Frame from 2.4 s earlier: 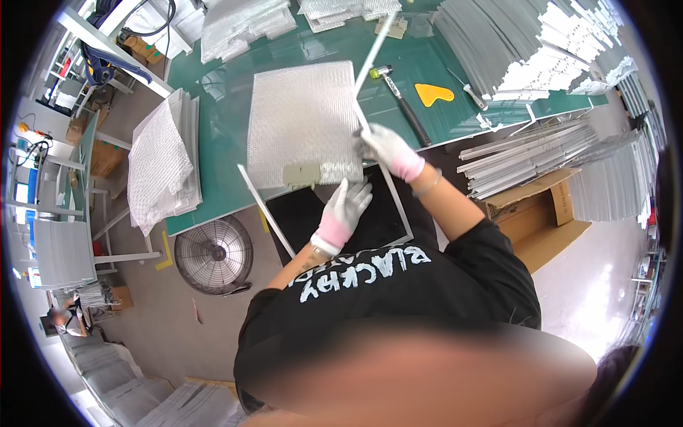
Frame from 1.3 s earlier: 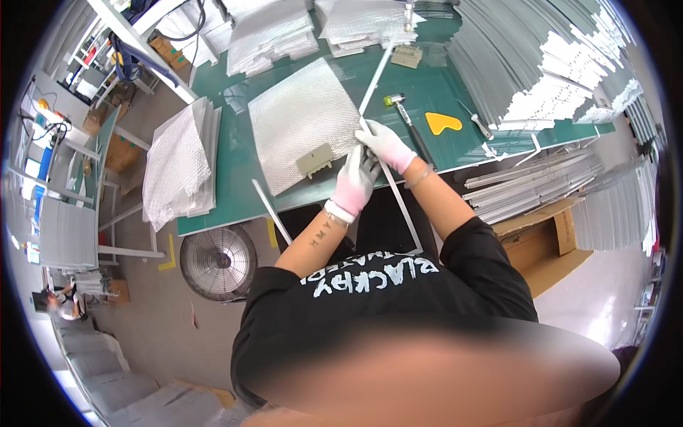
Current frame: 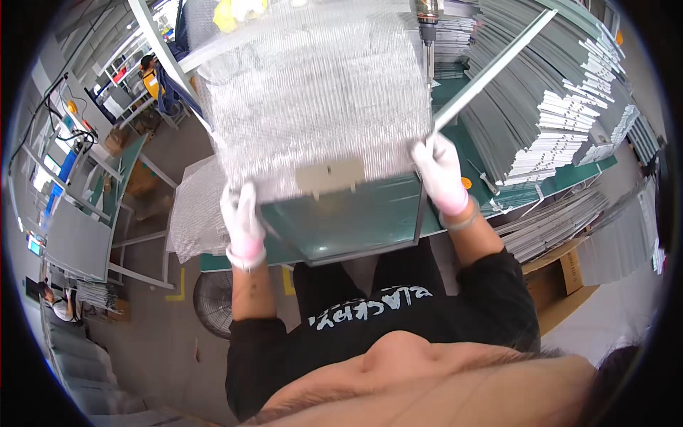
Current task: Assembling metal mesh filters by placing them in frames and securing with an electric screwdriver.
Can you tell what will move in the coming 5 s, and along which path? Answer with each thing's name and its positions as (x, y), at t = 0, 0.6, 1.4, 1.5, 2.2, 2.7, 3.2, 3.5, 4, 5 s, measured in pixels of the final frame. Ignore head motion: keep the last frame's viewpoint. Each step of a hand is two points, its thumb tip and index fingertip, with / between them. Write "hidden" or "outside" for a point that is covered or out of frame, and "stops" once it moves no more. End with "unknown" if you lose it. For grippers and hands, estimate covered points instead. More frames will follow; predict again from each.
silver mesh filter panel with latch: (318, 101) (313, 92) (335, 164) (340, 174) (348, 196) (371, 269) (359, 250) (337, 175) (334, 167) (332, 174)
aluminium filter frame: (341, 203) (337, 157) (338, 181) (342, 181) (352, 203) (373, 272) (362, 255) (340, 180) stops
left hand: (247, 184)/(252, 180) (289, 192)/(284, 185) (289, 201)/(280, 187) (296, 207)/(288, 196) (287, 237)/(293, 226) (324, 261)/(337, 243) (313, 246)/(302, 232) (327, 235)/(306, 229) (278, 179)/(271, 165) (271, 182)/(269, 171)
right hand: (407, 144)/(417, 157) (398, 160)/(397, 148) (400, 166)/(399, 153) (398, 175)/(397, 161) (434, 163)/(425, 164) (457, 261)/(450, 253) (445, 213)/(440, 208) (405, 119)/(411, 135) (407, 119)/(408, 125) (395, 141)/(367, 125)

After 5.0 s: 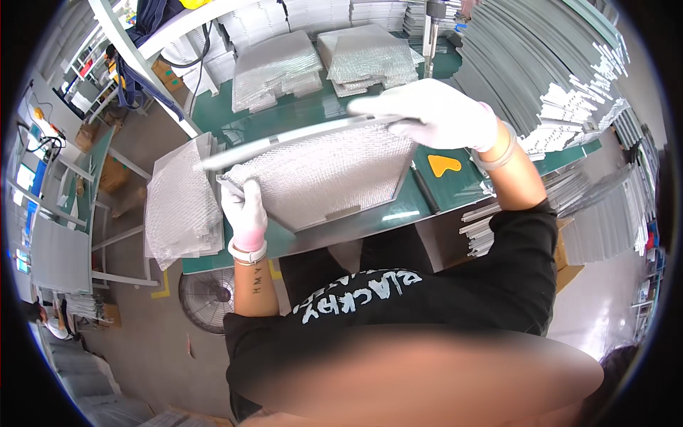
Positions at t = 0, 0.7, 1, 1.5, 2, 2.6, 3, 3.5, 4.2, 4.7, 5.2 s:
silver mesh filter panel with latch: (326, 176) (324, 184) (324, 179) (320, 182) (327, 186) (343, 178) (304, 157) (303, 157) (300, 161) (303, 165) (302, 150)
aluminium filter frame: (326, 171) (323, 180) (324, 176) (319, 180) (326, 183) (343, 178) (304, 157) (303, 157) (300, 161) (303, 165) (302, 150)
black-handled mallet with green tip: (420, 179) (420, 179) (420, 179) (420, 179) (420, 179) (416, 167) (474, 151) (534, 102) (479, 136) (428, 166) (427, 168)
orange electric screwdriver with grey screw feeder: (434, 11) (434, 11) (434, 11) (434, 11) (434, 11) (434, 11) (434, 11) (434, 11) (434, 11) (434, 11) (394, 43)
left hand: (249, 178)/(246, 166) (262, 160)/(213, 158) (260, 154)/(226, 158) (242, 165)/(220, 157) (244, 165)/(227, 156) (348, 138)/(367, 125) (402, 155)/(402, 103) (398, 141)/(383, 94) (398, 147)/(382, 101) (408, 156)/(400, 140) (404, 133)/(390, 139)
right hand: (393, 131)/(362, 112) (354, 138)/(310, 131) (354, 131)/(307, 126) (353, 133)/(305, 127) (329, 143)/(298, 135) (427, 191)/(430, 172) (492, 192)/(488, 154) (532, 164)/(541, 120) (499, 180)/(496, 142) (447, 171)/(446, 141) outside

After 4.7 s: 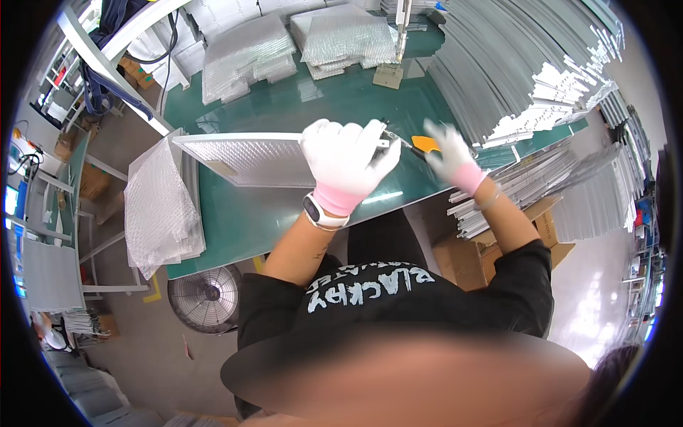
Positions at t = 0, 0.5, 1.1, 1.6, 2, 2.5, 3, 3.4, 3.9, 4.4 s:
silver mesh filter panel with latch: (275, 161) (274, 144) (279, 142) (274, 143) (278, 141) (277, 145) (280, 147) (278, 150) stops
aluminium filter frame: (275, 161) (274, 144) (279, 142) (274, 143) (278, 141) (277, 145) (280, 147) (278, 150) stops
orange electric screwdriver with grey screw feeder: (402, 16) (367, 17) (459, 6) (360, 39) (419, 27) (434, 30) (468, 41) (472, 50) (539, 75) (453, 34)
left hand: (391, 142)/(381, 126) (385, 116)/(370, 124) (386, 118)/(374, 118) (380, 138)/(377, 111) (383, 136)/(377, 109) (372, 135)/(372, 113) (366, 135)/(370, 115) (368, 139)/(370, 118) (366, 140)/(370, 119) (379, 144)/(373, 126)
right hand: (432, 153)/(429, 122) outside unknown

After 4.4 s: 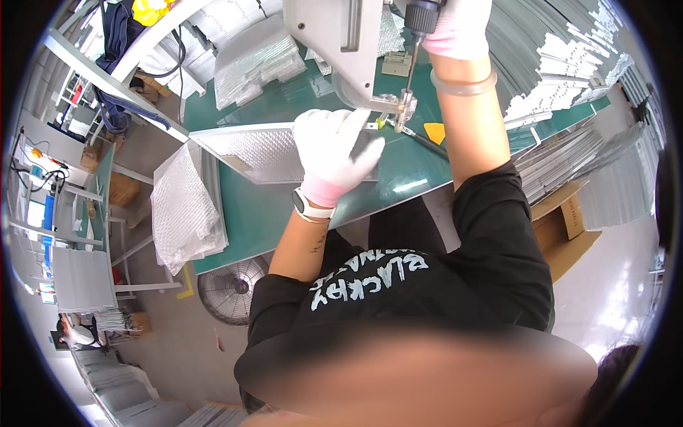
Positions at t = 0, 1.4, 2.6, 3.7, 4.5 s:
silver mesh filter panel with latch: (277, 153) (280, 145) (277, 145) (259, 159) (323, 205)
aluminium filter frame: (277, 153) (280, 145) (277, 145) (255, 167) (323, 205)
orange electric screwdriver with grey screw feeder: (384, 16) (313, 26) (319, 16) (298, 56) (333, 24)
left hand: (378, 135)/(368, 118) (380, 116)/(375, 106) (378, 118)/(378, 101) (375, 119)/(371, 111) (328, 284)/(328, 275)

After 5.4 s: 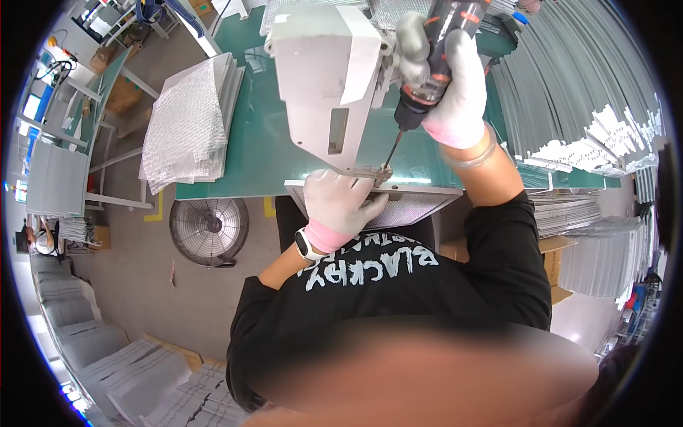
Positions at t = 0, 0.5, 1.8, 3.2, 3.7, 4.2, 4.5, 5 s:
silver mesh filter panel with latch: (395, 208) (402, 214) (340, 120) (611, 101) hidden hidden hidden hidden
aluminium filter frame: (395, 197) (401, 205) (340, 120) (611, 101) hidden hidden hidden hidden
orange electric screwdriver with grey screw feeder: (393, 64) (420, 96) hidden hidden hidden hidden hidden hidden
bunch of thin notched mesh sheets: (186, 123) (186, 123) (186, 123) (186, 123) (190, 114) (179, 140) (185, 125) (148, 133)
left hand: (379, 195)/(369, 183) (388, 200)/(390, 181) (308, 25)/(287, 31) (239, 157)/(220, 123) (208, 163)/(185, 145) (220, 148)/(198, 133) (204, 176)/(177, 155) (153, 169)/(152, 155)
right hand: (456, 28)/(413, 38) (459, 111)/(394, 48) (543, 26)/(566, 7) (639, 246)/(652, 240) unknown

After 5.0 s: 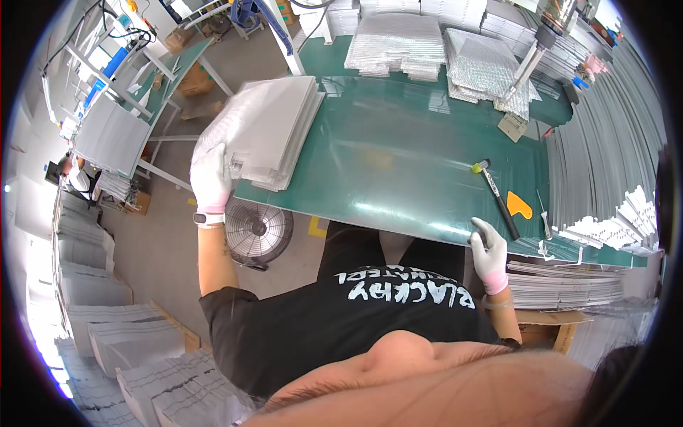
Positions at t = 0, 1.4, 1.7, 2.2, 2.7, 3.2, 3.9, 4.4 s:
bunch of thin notched mesh sheets: (226, 128) (334, 122) (411, 181) (417, 177) (415, 169) (414, 175) (416, 176) (423, 168)
left hand: (225, 162)/(226, 150) (313, 172)/(312, 158) (341, 186)/(338, 175) (377, 212)/(361, 181) (374, 197)/(361, 162) (378, 203)/(366, 170) (375, 203)/(371, 168) (385, 190)/(380, 162)
right hand: (474, 234)/(472, 221) (412, 149)/(408, 127) (457, 197)/(469, 179) (461, 186)/(469, 168) (457, 210)/(463, 185) (450, 214)/(455, 194) (455, 210)/(459, 195) (538, 101)/(546, 91)

